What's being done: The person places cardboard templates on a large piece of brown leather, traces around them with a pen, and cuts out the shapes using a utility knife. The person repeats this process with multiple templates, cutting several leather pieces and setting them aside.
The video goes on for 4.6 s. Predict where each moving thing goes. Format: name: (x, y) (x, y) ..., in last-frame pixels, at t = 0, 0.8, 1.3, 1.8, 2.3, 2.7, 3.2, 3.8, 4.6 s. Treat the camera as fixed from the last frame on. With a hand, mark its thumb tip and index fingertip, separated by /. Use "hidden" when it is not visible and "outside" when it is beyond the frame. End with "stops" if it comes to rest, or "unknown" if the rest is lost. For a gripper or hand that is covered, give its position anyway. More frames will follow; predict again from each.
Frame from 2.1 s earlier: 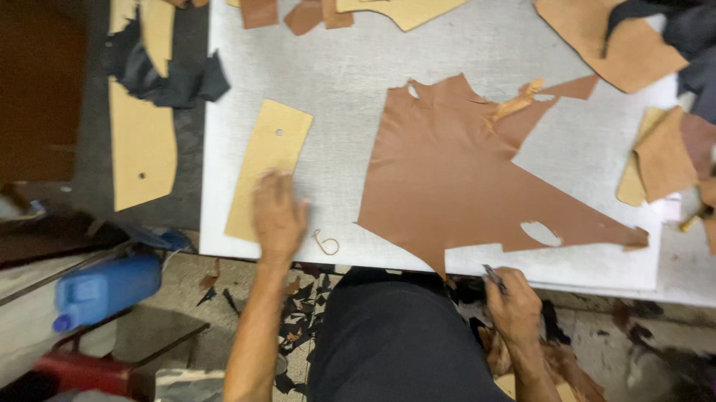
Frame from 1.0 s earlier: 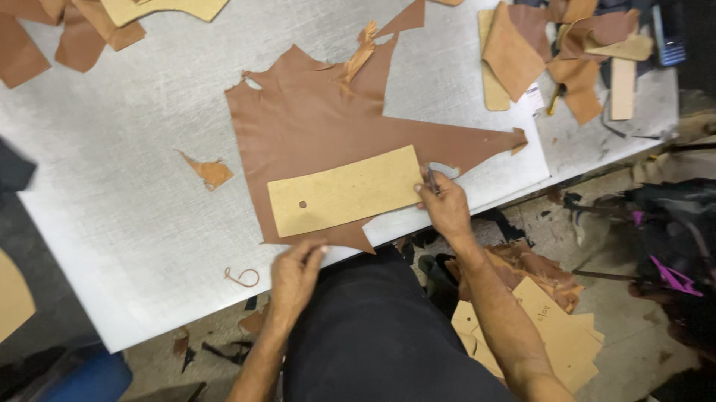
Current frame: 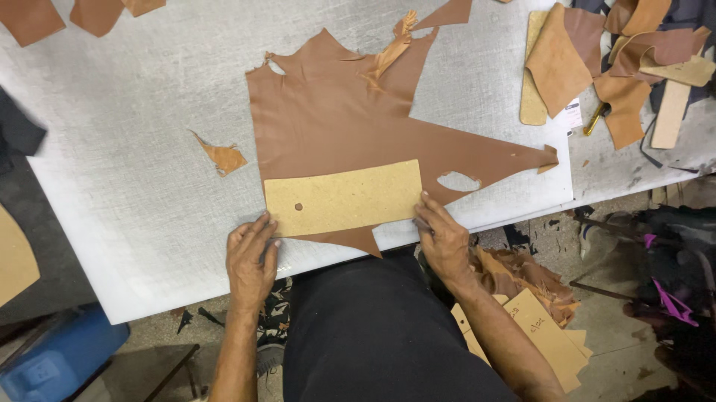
rectangular cardboard template: (343, 199) (345, 194) (356, 188) (354, 192) (353, 191) (356, 189) (357, 188) (348, 184) (355, 188)
metal utility knife: (423, 224) (409, 265) (434, 214) (431, 218) (434, 210) (439, 209) (444, 208) (438, 201) (278, 178)
left hand: (276, 242)/(271, 223) (340, 183)/(338, 153) (299, 243)/(299, 225) (294, 236)/(292, 220) (292, 238)/(290, 223) (294, 238)/(294, 222) (295, 234)/(295, 221) (288, 233)/(286, 218) (364, 244)/(350, 208)
right hand: (420, 221)/(416, 205) (413, 256)/(404, 241) (442, 211)/(433, 192) (442, 214)/(432, 196) (434, 205)/(434, 193) (443, 207)/(439, 195) (439, 203)/(438, 193) (435, 200)/(435, 189) (303, 187)/(281, 171)

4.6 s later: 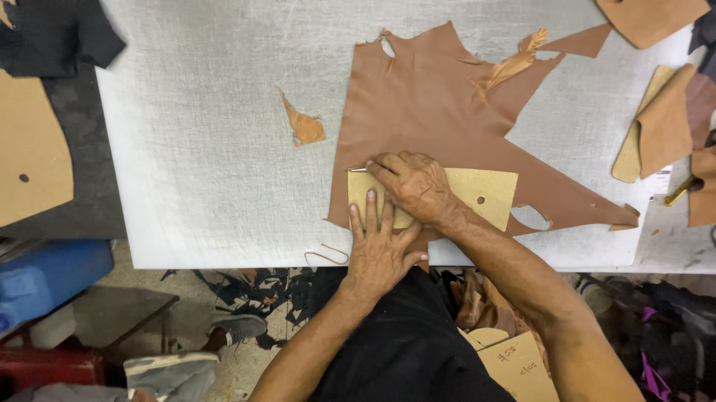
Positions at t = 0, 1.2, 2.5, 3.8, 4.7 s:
rectangular cardboard template: (434, 199) (465, 207) (446, 202) (456, 191) (362, 100)
metal utility knife: (365, 170) (531, 182) (367, 207) (476, 223) (494, 164)
large brown leather hide: (431, 128) (431, 128) (431, 128) (431, 128) (448, 117)
left hand: (428, 258)/(422, 217) (458, 247)/(445, 214) (428, 182)/(413, 171) (393, 184)/(437, 179) (430, 177)/(442, 138)
right hand: (387, 185)/(371, 163) (549, 191)/(542, 178) (364, 207)/(369, 201) (486, 233)/(476, 221) (504, 173)/(505, 160)

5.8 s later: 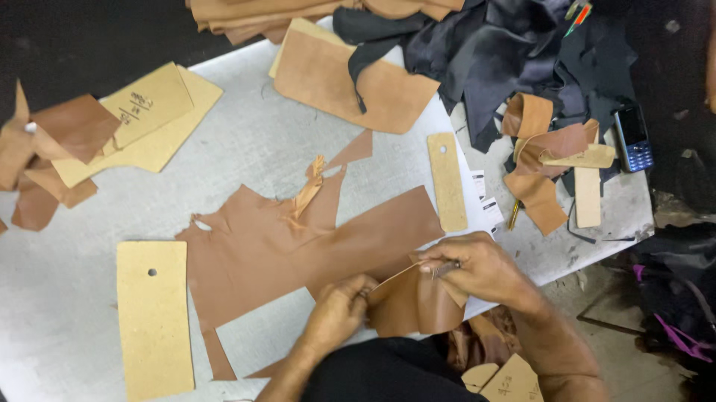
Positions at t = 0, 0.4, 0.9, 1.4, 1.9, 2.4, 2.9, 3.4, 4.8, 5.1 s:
rectangular cardboard template: (154, 318) (154, 318) (154, 318) (154, 318) (129, 296) (312, 282) (511, 394) stops
metal utility knife: (441, 266) (423, 253) (419, 216) (403, 11) (436, 219) (388, 399) outside (484, 351) (329, 186) (329, 186)
rectangular brown leather panel: (412, 301) (403, 290) (370, 259) (279, 74) outside stops
brown leather panel with tan back: (380, 231) (380, 231) (333, 154) (279, 67) outside hidden hidden hidden hidden hidden
curved tan leather piece: (352, 84) (352, 84) (352, 84) (352, 84) (352, 84) (352, 84) (352, 84) (352, 84) (290, 58) (243, 45)
black leather scrap with narrow tail: (369, 39) (369, 39) (369, 39) (369, 39) (369, 39) (369, 39) (369, 39) (369, 39) (278, 10) (235, 19)
left hand: (362, 295)/(377, 274) (358, 286)/(361, 276) (319, 274)/(307, 262) (188, 66)/(169, 69) (147, 313)/(77, 308) (298, 351)/(297, 333) (354, 330)/(349, 289) outside/(458, 369) (209, 291)/(186, 269) (221, 278)/(180, 252)
right hand: (423, 270)/(419, 259) (403, 260)/(398, 252) (418, 227)/(433, 216) (378, 31)/(392, 15) (414, 218)/(407, 208) (373, 394)/(376, 363) outside (475, 340)/(476, 328) (300, 76)/(301, 48) (221, 101)/(215, 51)

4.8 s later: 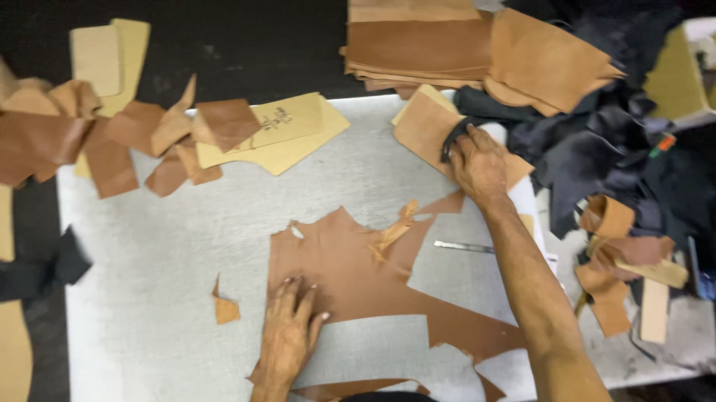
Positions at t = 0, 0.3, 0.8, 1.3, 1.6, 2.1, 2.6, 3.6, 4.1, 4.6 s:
curved notched cardboard template: (291, 145) (291, 145) (291, 145) (291, 145) (291, 145) (280, 163) (276, 190) (337, 298) (336, 299) (327, 299)
wide tapered cardboard template: (430, 95) (430, 95) (458, 158) (480, 192) (480, 192) (445, 164) stops
curved tan leather piece: (453, 143) (420, 124) (348, 158) stops
black leather scrap with narrow tail: (475, 112) (438, 185) stops
left hand: (323, 316)/(310, 289) (330, 307)/(301, 272) (305, 310)/(285, 282) (264, 312)/(261, 297) (272, 308)/(274, 292) (267, 175)/(268, 164) (257, 192)/(246, 173) (325, 353)/(303, 317) (284, 348)/(265, 319) (277, 338)/(257, 306)
right hand: (448, 157)/(455, 138) (378, 159)/(384, 124) (479, 182)/(503, 153) (526, 232)/(520, 229) (528, 233)/(521, 224) (421, 329)/(433, 313) (420, 331)/(431, 316) (401, 322)/(401, 303) (402, 314)/(403, 300) (386, 322)/(391, 305)

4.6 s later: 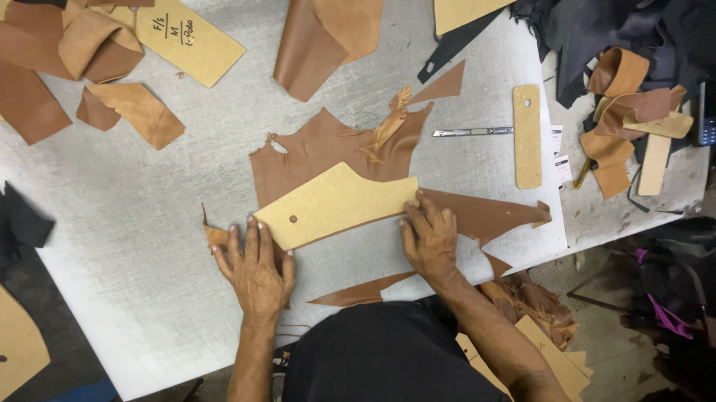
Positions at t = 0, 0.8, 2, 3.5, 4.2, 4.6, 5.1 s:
large brown leather hide: (336, 151) (336, 151) (336, 151) (351, 152) (321, 156) (321, 159) (340, 162)
curved notched cardboard template: (336, 203) (337, 186) (323, 207) (338, 190) (348, 190) stops
left hand: (291, 248)/(262, 221) (284, 218)/(255, 182) (341, 186)/(347, 168) (353, 215)/(309, 174) (262, 185)/(242, 175) (252, 184)/(250, 194) (274, 196)/(273, 179)
right hand: (403, 219)/(407, 202) (420, 228)/(416, 214) (386, 266)/(381, 258) (449, 201)/(463, 205) (304, 201)/(278, 185) (300, 202)/(278, 186) (295, 209)/(283, 185)

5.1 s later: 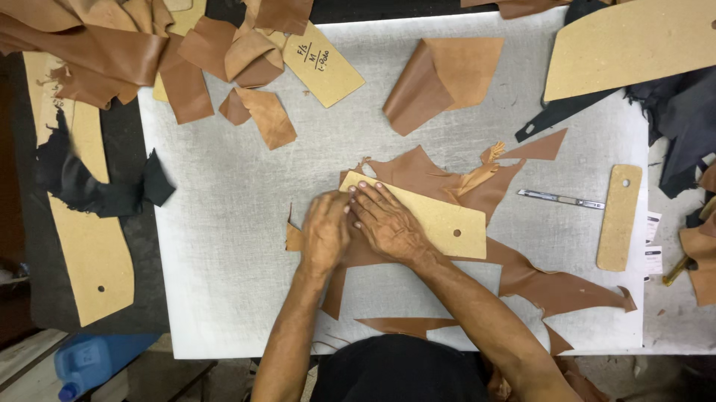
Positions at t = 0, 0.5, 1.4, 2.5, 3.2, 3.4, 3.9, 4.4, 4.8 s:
metal utility knife: (560, 199) (560, 199) (523, 165) (351, 173) (518, 244) (497, 240) (496, 287) (345, 219) (391, 250)
curved notched cardboard template: (420, 217) (400, 211) (415, 214) (402, 217) (410, 220) (406, 219) (401, 216) (425, 227) (427, 222)
left hand: (340, 207)/(343, 192) (409, 231)/(362, 185) (429, 235)/(381, 192) (428, 239)/(375, 189) (451, 253)/(446, 211) (460, 258)/(475, 227) (443, 239)/(454, 219) (385, 202)/(398, 199) (374, 196)/(403, 194)
right hand: (356, 223)/(350, 199) (474, 251)/(475, 238) (533, 176)/(527, 165) (385, 185)/(370, 167) (524, 257)/(520, 237) (495, 249)/(494, 229) (500, 307)/(499, 284) (376, 231)/(359, 211) (412, 274)/(405, 252)

